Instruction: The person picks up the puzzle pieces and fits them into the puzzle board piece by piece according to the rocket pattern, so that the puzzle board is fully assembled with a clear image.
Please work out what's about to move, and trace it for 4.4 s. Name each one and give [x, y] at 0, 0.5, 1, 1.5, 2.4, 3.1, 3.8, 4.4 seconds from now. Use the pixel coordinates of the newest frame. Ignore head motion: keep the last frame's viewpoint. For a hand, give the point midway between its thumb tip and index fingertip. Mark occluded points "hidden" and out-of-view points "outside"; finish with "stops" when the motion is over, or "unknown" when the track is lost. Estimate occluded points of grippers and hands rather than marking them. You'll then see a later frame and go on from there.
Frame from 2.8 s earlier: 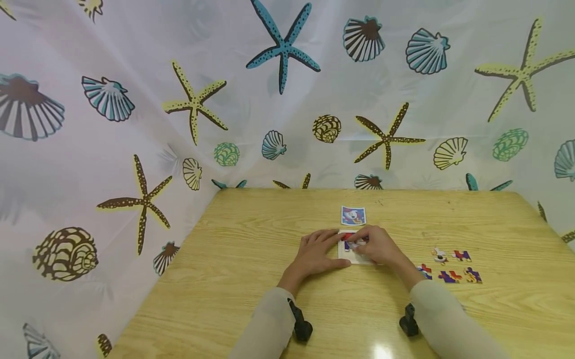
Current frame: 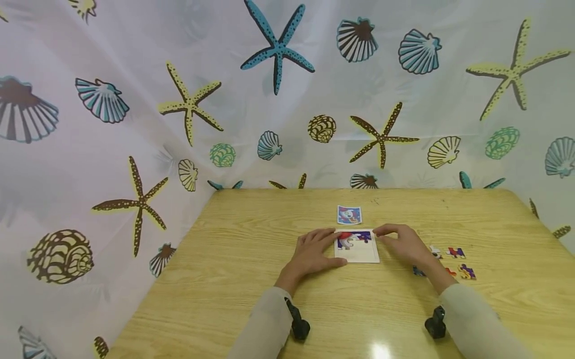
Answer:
white puzzle piece with dark spot: [436, 252] hidden hidden hidden hidden [436, 252] [425, 250] [401, 246]
right hand: [353, 228] [359, 229] [370, 232] [380, 235] [395, 238] [403, 244] [394, 242] [374, 238]

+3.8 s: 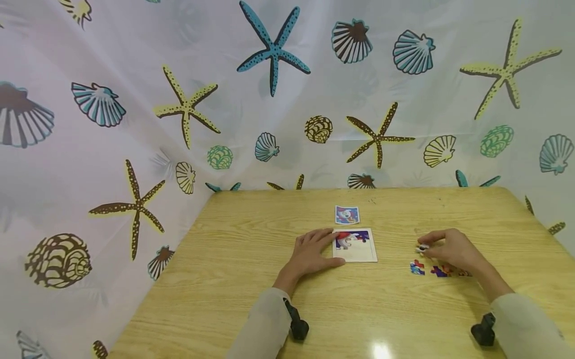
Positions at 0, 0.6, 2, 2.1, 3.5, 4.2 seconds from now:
white puzzle piece with dark spot: [422, 248] [398, 245] [363, 245] [361, 245] [353, 243] [353, 243]
right hand: [392, 241] [371, 237] [341, 238] [340, 238] [333, 237] [332, 238]

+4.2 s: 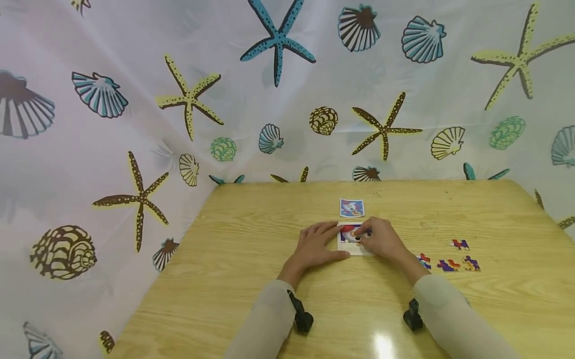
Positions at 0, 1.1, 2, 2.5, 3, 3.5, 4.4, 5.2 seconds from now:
red and navy puzzle piece: [460, 244] [460, 244] [460, 244] [460, 244] [460, 244] [460, 244] [460, 242] [445, 239]
right hand: [337, 231] [338, 230] [375, 218] [396, 222] [409, 227] [426, 230] [426, 236] [415, 233]

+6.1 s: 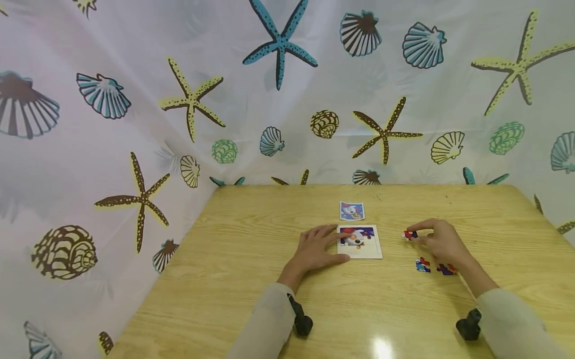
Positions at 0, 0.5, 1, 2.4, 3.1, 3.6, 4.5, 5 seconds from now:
red and navy puzzle piece: [411, 234] [392, 234] [379, 235] [370, 239] stops
right hand: [385, 229] [369, 229] [358, 229] [347, 234] [347, 234] [353, 232] [372, 236] [384, 240]

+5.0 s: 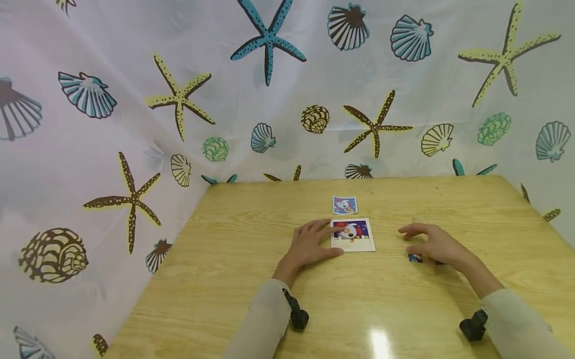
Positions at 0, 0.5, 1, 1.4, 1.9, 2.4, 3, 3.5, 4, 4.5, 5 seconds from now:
light blue and red puzzle piece: [415, 257] [415, 257] [414, 257] [407, 253] [398, 247] [377, 243] [356, 242] [348, 244] [344, 243] stops
right hand: [375, 233] [384, 245] [384, 248] [380, 244] [371, 239] [354, 237] [335, 237] [328, 237] [323, 238] stops

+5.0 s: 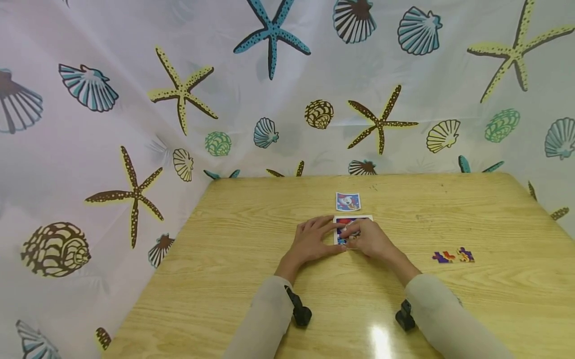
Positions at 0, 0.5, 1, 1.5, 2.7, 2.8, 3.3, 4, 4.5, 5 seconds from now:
purple and orange puzzle piece: [443, 256] [443, 256] [443, 256] [443, 256] [443, 256] [443, 256] [443, 256] [445, 257] [436, 251] [419, 243]
right hand: [322, 235] [326, 231] [334, 229] [352, 228] [389, 233] [390, 233] [406, 240] [410, 248] [403, 242] [388, 235]

